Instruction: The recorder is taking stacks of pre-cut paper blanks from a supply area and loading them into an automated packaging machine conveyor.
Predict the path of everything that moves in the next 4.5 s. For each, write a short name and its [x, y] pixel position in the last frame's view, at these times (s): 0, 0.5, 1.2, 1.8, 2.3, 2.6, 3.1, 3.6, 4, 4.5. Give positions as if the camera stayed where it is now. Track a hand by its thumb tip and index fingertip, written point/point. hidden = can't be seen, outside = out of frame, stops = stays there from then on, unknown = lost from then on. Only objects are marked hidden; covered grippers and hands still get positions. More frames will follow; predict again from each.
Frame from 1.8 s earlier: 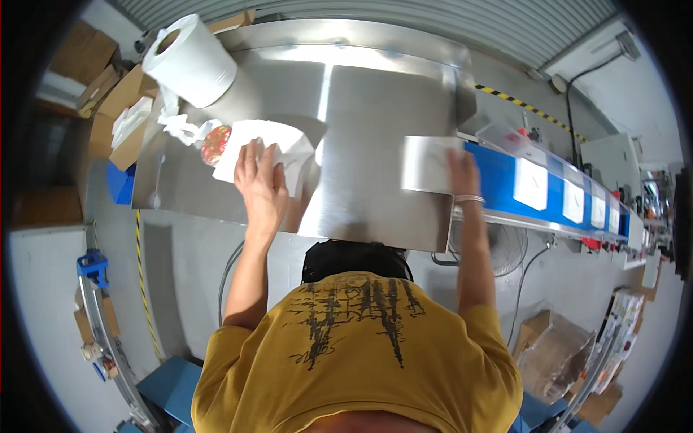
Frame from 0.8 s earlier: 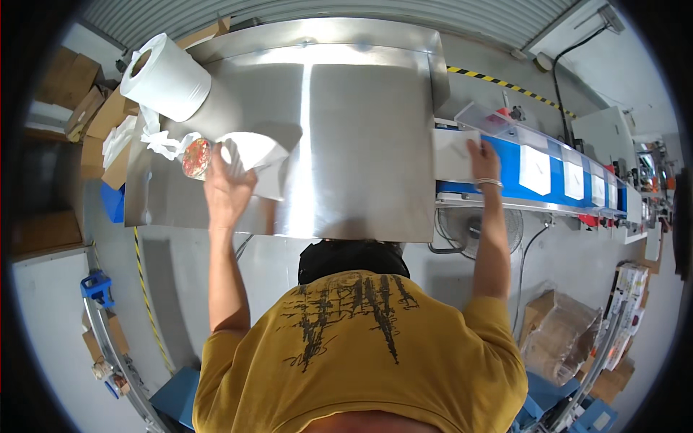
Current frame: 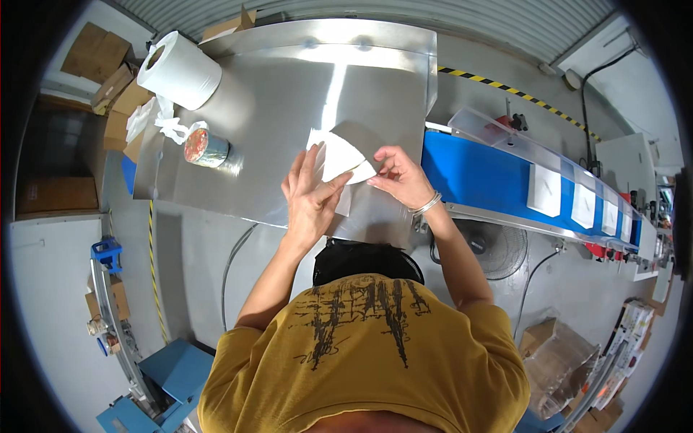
white folded napkin bundle: [363, 173] [371, 181] [526, 182] [600, 217] [600, 217] [600, 217] [600, 217] [600, 217] hidden hidden
white folded napkin bundle: hidden hidden hidden [445, 177] [558, 202] stops
white folded napkin bundle: hidden hidden hidden hidden hidden hidden [352, 176] [437, 164] [535, 192] [614, 223]
white folded napkin stack: [335, 160] [347, 160] [362, 177] [347, 177] [350, 175] [340, 168] [326, 158] [338, 161] [325, 162] [326, 192]
left hand: [337, 191]/[349, 176] [339, 191]/[345, 173] [336, 203]/[344, 178] [331, 190]/[332, 169] [331, 193]/[344, 174] [329, 191]/[339, 170] [328, 194]/[341, 175] [333, 180]/[313, 152] [345, 190]/[323, 156] [346, 216]/[332, 178]
right hand: [370, 182]/[374, 158] [366, 188]/[366, 164] [489, 165]/[507, 152] [458, 161]/[459, 162] [379, 182]/[377, 150] [363, 191]/[362, 150] [358, 181]/[358, 156] [445, 158]/[449, 154] [491, 162]/[511, 153] [362, 206]/[361, 155]

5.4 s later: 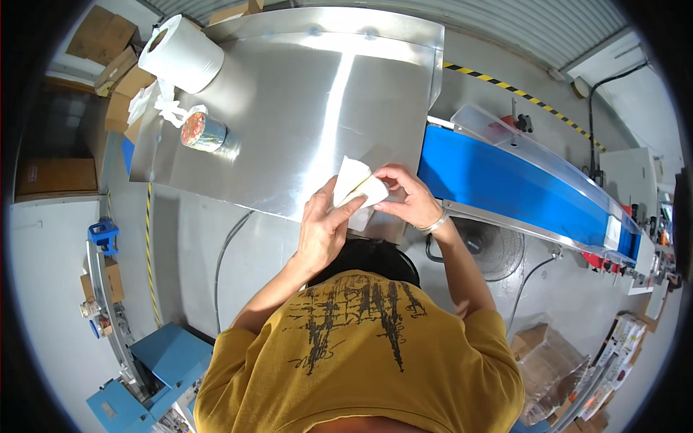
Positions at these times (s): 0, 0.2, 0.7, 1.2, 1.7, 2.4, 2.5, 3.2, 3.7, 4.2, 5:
white folded napkin bundle: [370, 194] [373, 201] [509, 173] [615, 251] [615, 251] [615, 251] [615, 251] hidden hidden hidden hidden
white folded napkin stack: [350, 179] [351, 183] [389, 207] [542, 262] [576, 217] [580, 344] [580, 344] hidden hidden hidden hidden
left hand: [343, 216]/[362, 196] [350, 215]/[362, 192] [341, 199]/[341, 179] [430, 186]/[436, 169] [414, 199]/[418, 185] [409, 252]/[414, 250] [406, 287]/[412, 286] [315, 425]/[327, 429] outside outside outside
right hand: [377, 207]/[377, 175] [382, 205]/[382, 179] [523, 168]/[536, 171] [445, 190]/[444, 176] [556, 201]/[573, 202] [380, 260]/[388, 260] [356, 270]/[366, 268] [273, 374]/[273, 375] outside outside outside

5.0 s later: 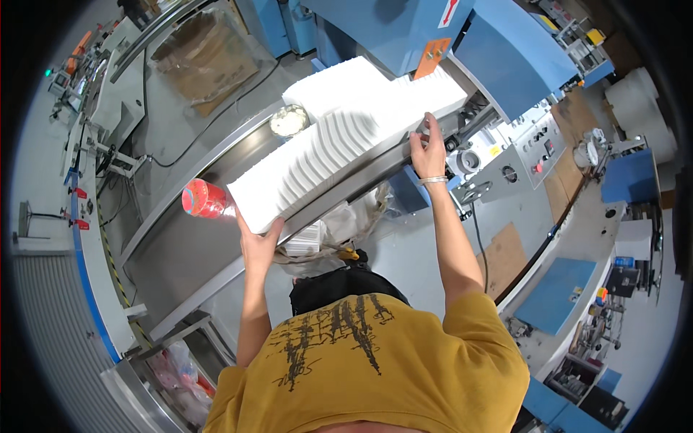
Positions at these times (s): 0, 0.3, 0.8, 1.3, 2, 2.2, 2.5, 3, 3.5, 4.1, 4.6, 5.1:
red canister: [207, 200] [207, 200] [207, 200] [207, 200] [207, 200] [207, 200] [207, 200] [196, 194] [308, 111] [386, 127] stops
long row of white napkins: [323, 162] [321, 159] [322, 153] [315, 162] [276, 189] [235, 221] [224, 218] [234, 212] [238, 208] [241, 206] [226, 220] [201, 246]
left hand: [280, 221]/[239, 201] [276, 222]/[232, 205] [275, 222]/[233, 205] [255, 204]/[248, 197] [229, 226]/[223, 213] [193, 266]/[190, 253] [189, 265]/[185, 256] [193, 261]/[187, 252] [191, 262]/[183, 254] [190, 260]/[184, 253] [187, 260]/[184, 251] [160, 274]/[169, 267]
right hand: [413, 136]/[427, 118] [414, 136]/[422, 116] [412, 135]/[415, 118] [396, 123]/[411, 121] [338, 164]/[356, 144] [290, 200]/[310, 161] [273, 180]/[286, 148] [198, 213]/[206, 183] [291, 137]/[311, 90] [318, 121]/[329, 130] [268, 162]/[288, 147] [229, 199]/[253, 179]

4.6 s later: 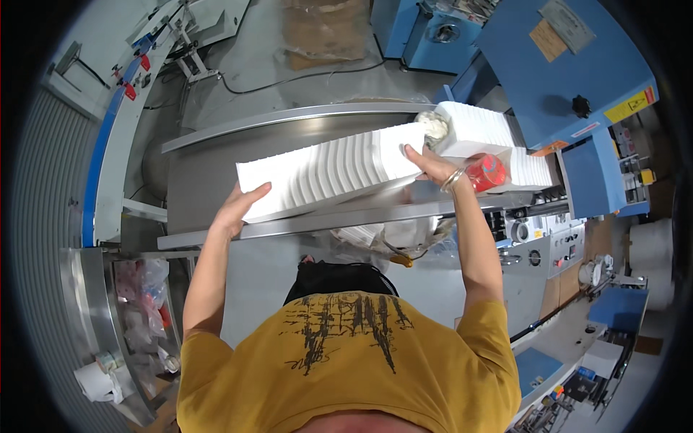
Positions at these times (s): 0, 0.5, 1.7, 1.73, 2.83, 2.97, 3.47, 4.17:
long row of white napkins: [332, 171] [287, 179] [103, 251] [101, 257] [100, 306] [100, 307] [99, 316] [99, 316]
left hand: [270, 185]/[253, 175] [217, 182]/[220, 182] [97, 291]/[92, 279] [96, 297]/[93, 287] [94, 279]/[98, 268] [93, 268]/[95, 258] [92, 275]/[91, 269] [90, 270]/[83, 271]
right hand: [405, 146]/[410, 143] [355, 154]/[367, 150] [110, 219]/[112, 194] [105, 229]/[107, 206] [102, 345]/[102, 350] [106, 351]/[108, 359] [91, 251]/[87, 260] [85, 262]/[92, 265]

